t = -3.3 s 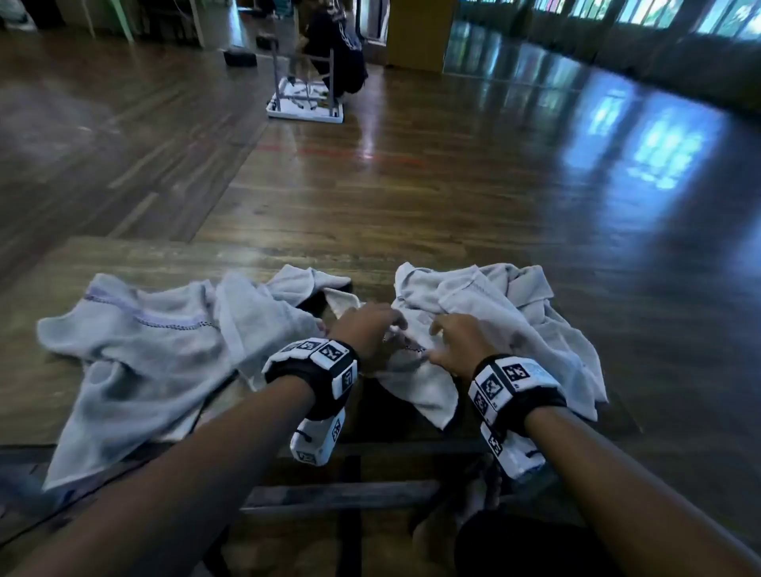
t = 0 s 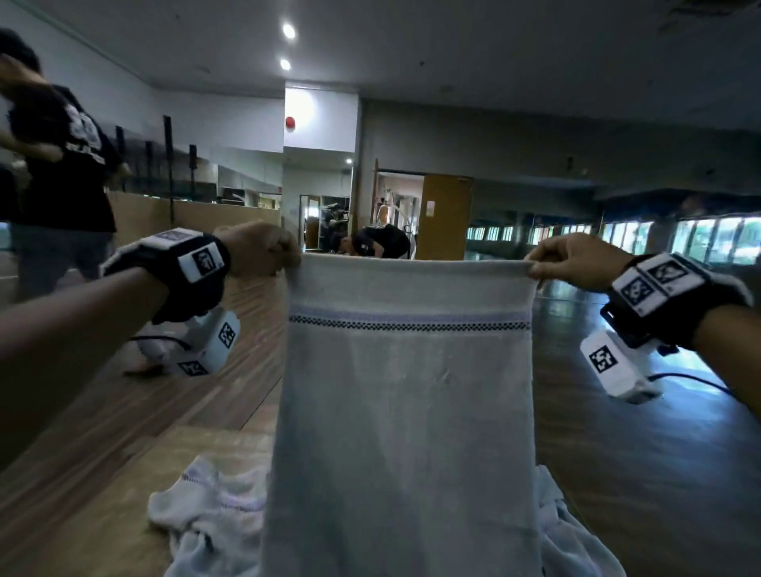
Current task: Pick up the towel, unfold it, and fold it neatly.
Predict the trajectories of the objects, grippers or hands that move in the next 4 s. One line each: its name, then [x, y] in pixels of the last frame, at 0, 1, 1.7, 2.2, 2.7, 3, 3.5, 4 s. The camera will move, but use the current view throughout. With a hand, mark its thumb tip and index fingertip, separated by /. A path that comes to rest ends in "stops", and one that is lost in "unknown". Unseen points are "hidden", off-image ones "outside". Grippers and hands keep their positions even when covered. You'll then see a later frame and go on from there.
white towel with checkered stripe: [407, 428] [405, 395] outside outside outside outside outside outside
left hand: [290, 256]/[290, 257] [289, 244]/[289, 247] [271, 555]/[268, 556] [311, 511]/[312, 514] [327, 470]/[329, 471] [331, 474]/[328, 477] [338, 480]/[335, 480] [340, 484]/[338, 484]
right hand: [526, 273]/[524, 273] [553, 266]/[552, 261] outside outside [449, 560]/[449, 563] [446, 562]/[445, 563] [447, 564]/[449, 559] [449, 564]/[450, 559]

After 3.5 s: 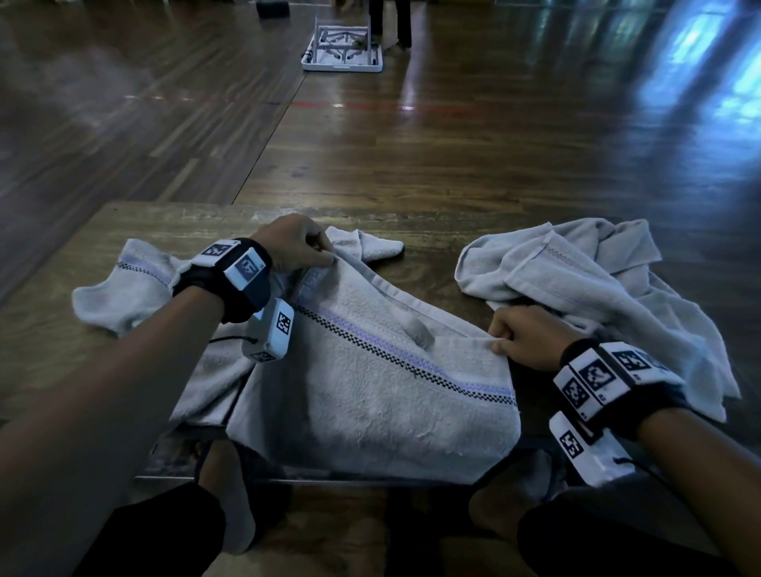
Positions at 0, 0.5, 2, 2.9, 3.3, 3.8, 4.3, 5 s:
white towel with checkered stripe: [375, 383] [381, 380] [373, 370] [370, 473] outside outside [394, 197] [386, 388]
left hand: [332, 257]/[329, 258] [338, 262]/[335, 262] [311, 247]/[312, 242] [55, 273]/[22, 286] outside outside/[1, 416] outside [236, 400]/[234, 396]
right hand: [488, 344]/[491, 340] [490, 344]/[493, 338] [506, 350]/[504, 343] [697, 351]/[706, 348] outside unknown

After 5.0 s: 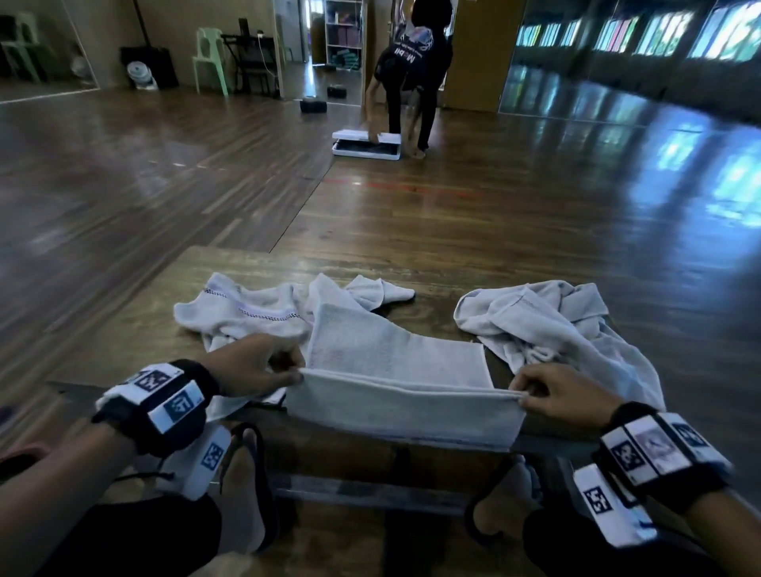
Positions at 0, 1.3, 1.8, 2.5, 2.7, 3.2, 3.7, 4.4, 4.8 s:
white towel with checkered stripe: [402, 378] [397, 363] [398, 367] [431, 277] [428, 275] [419, 363] stops
left hand: [302, 378]/[300, 375] [326, 308]/[323, 306] [311, 321]/[318, 311] [316, 257]/[314, 250] [329, 291]/[321, 292] [323, 388]/[321, 387] [321, 387]/[322, 384] [407, 415]/[408, 406] [396, 399]/[405, 398]
right hand: [517, 404]/[512, 401] [481, 346]/[481, 349] [495, 349]/[492, 342] [556, 284]/[558, 280] [544, 313]/[546, 313] [515, 423]/[512, 415] [516, 415]/[516, 411] [454, 406]/[452, 397] [457, 406]/[454, 403]

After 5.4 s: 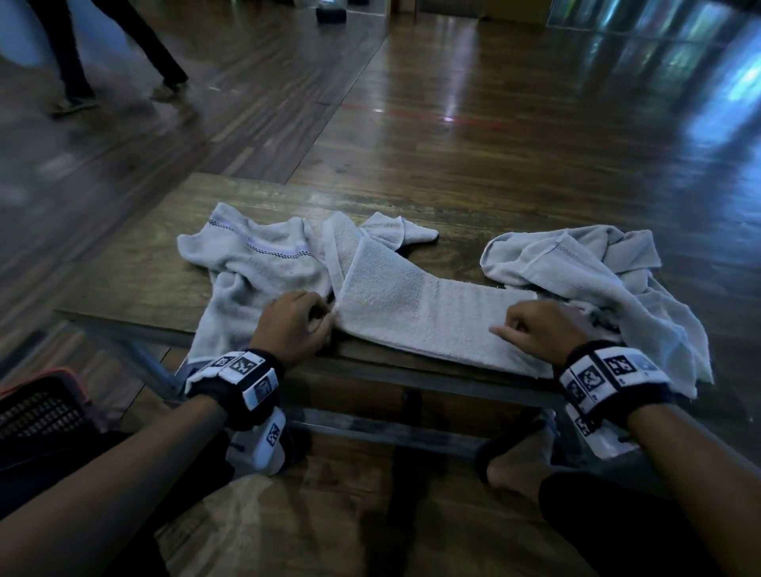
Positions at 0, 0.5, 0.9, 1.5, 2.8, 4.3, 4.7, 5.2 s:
white towel with checkered stripe: [434, 312] [400, 304] [391, 288] [442, 308] [442, 328] [477, 362] [479, 368] [471, 364]
left hand: [334, 316]/[325, 319] [348, 314]/[332, 318] [336, 271]/[324, 271] [448, 341]/[442, 333] [430, 292]/[439, 295] [440, 309]/[441, 307] [467, 323]/[464, 325] [449, 326]/[444, 298]
right hand: [491, 329]/[511, 337] [374, 247]/[373, 234] [373, 216]/[373, 211] [474, 267]/[468, 270] [461, 363]/[459, 373] [512, 315]/[515, 312] [497, 333]/[496, 324] [493, 337]/[501, 309]

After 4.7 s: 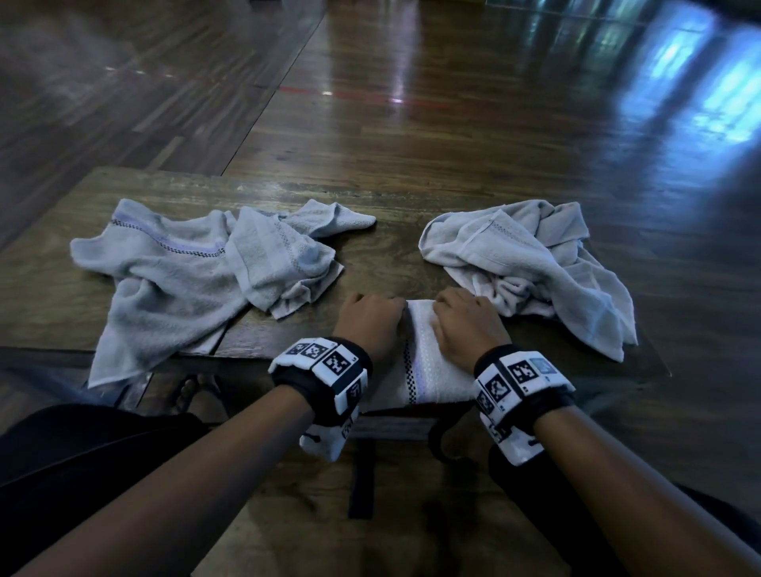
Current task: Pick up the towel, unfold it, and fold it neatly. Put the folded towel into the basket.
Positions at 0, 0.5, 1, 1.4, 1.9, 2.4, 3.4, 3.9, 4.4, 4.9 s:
white towel with checkered stripe: [419, 355] [411, 351] [415, 350] [414, 344] [382, 348] [250, 262] hidden outside outside outside
left hand: [402, 310]/[401, 312] [385, 315]/[380, 285] [374, 334]/[347, 347] [384, 328]/[365, 338] [324, 330]/[334, 324] [50, 233]/[100, 212] unknown
right hand: [434, 318]/[434, 307] [430, 322]/[438, 292] [451, 324]/[466, 341] [451, 325]/[465, 335] [442, 348]/[432, 333] [377, 247]/[362, 227] unknown

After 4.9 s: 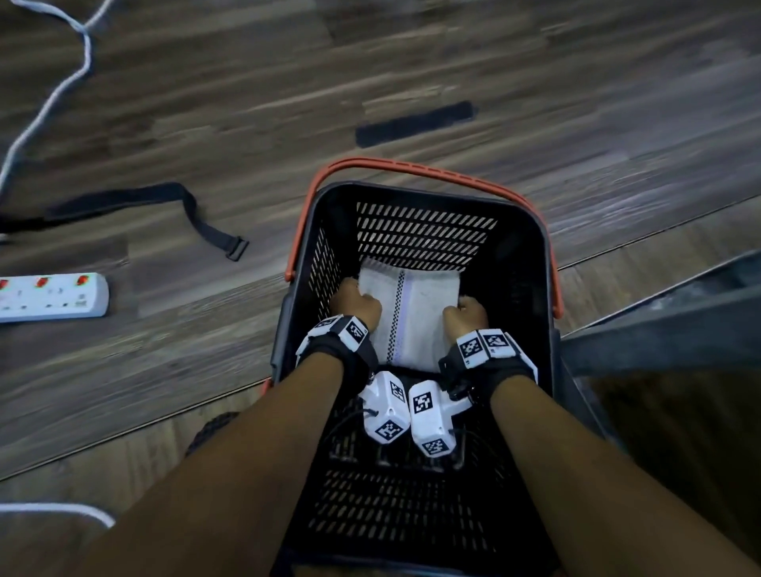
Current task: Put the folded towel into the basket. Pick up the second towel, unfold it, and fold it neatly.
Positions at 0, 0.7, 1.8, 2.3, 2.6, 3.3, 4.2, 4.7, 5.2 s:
white towel with checkered stripe: [408, 313] [405, 308] [422, 346] [422, 346] [422, 346] [422, 346] hidden hidden hidden
left hand: [362, 295]/[359, 285] [394, 311]/[383, 279] unknown
right hand: [454, 312]/[446, 303] [415, 313]/[434, 284] unknown

